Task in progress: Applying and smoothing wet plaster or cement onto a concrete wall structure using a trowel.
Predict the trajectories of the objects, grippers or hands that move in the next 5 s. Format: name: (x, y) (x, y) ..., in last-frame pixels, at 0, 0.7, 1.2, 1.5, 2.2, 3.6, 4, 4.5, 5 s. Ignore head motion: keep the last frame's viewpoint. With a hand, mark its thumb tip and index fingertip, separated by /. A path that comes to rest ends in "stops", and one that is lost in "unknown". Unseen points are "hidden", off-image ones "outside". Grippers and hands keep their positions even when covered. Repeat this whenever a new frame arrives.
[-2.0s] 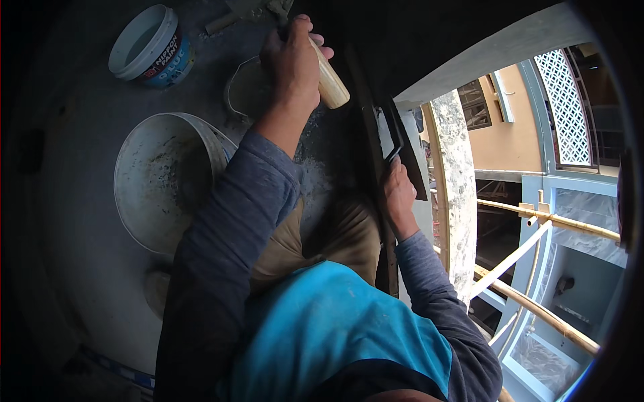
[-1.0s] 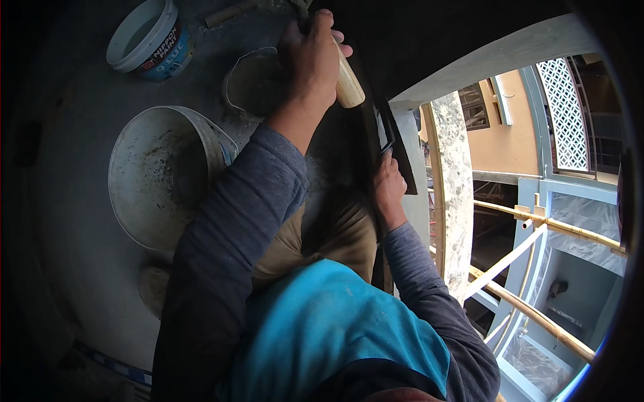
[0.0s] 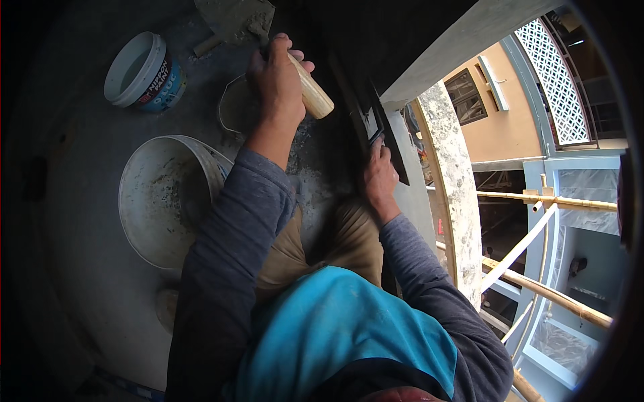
wooden-handled mason's trowel: (277, 52) (260, 57) (258, 60) (257, 57) (260, 58) (263, 58) stops
flat rectangular plastering trowel: (379, 131) (368, 159) (359, 114) (385, 90) (367, 104) (360, 116) (347, 117) (354, 117) (332, 118)
left hand: (283, 34)/(286, 39) (267, 40)/(272, 47) (266, 43)/(270, 52) (267, 40)/(269, 47) (270, 42)/(271, 49) (272, 42)/(275, 51) stops
right hand: (372, 157)/(382, 132) (373, 172)/(367, 170) (368, 125)/(350, 123) (391, 108)/(371, 109) (373, 116)/(356, 118) (371, 126)/(354, 127) (354, 126)/(336, 129) (361, 128)/(344, 129) (338, 131)/(319, 134)

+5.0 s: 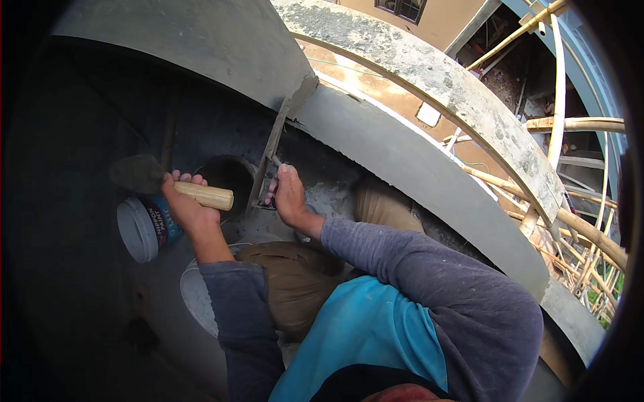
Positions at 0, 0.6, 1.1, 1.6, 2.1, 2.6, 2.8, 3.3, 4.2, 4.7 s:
wooden-handled mason's trowel: (173, 186) (174, 185) (176, 184) (178, 181) (176, 185) (175, 186) (173, 189) (172, 194) (169, 201) (168, 201)
flat rectangular plastering trowel: (270, 154) (308, 142) (313, 124) (313, 121) (314, 137) (311, 154) (315, 150) (303, 137) (320, 141) (351, 150)
left hand: (165, 173)/(176, 169) (165, 171)/(176, 170) (164, 171)/(175, 167) (166, 168)/(177, 164) (164, 173)/(175, 169) (164, 173)/(175, 169) (161, 176)/(172, 171) (160, 181)/(170, 175) (158, 190)/(168, 185) (156, 189)/(168, 182)
right hand: (282, 161)/(274, 175) (310, 155)/(308, 162) (305, 117)/(304, 123) (303, 115)/(305, 121) (305, 133)/(306, 140) (299, 159)/(300, 165) (305, 156)/(306, 162) (292, 136)/(291, 143) (309, 139)/(310, 147) (336, 145)/(337, 152)

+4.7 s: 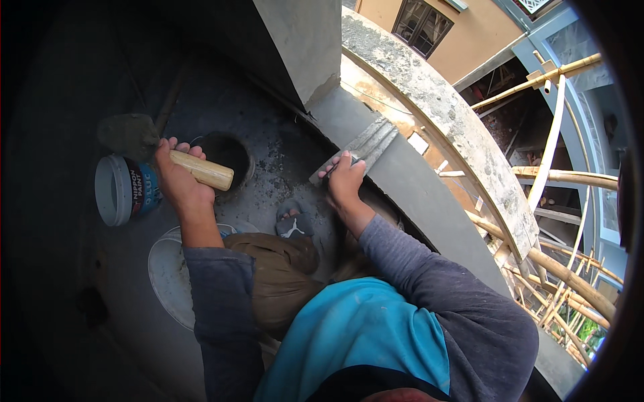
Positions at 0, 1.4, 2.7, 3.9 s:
wooden-handled mason's trowel: (168, 155) (174, 143) (188, 120) (231, 167)
flat rectangular plastering trowel: (355, 154) (347, 140) (390, 174) (453, 250)
left hand: (161, 138)/(173, 136) (171, 127)/(181, 126) (188, 103)/(199, 101) (236, 146)/(247, 144)
right hand: (343, 145)/(341, 153) (332, 136)/(332, 144) (394, 176)/(399, 184) (455, 253)/(455, 257)

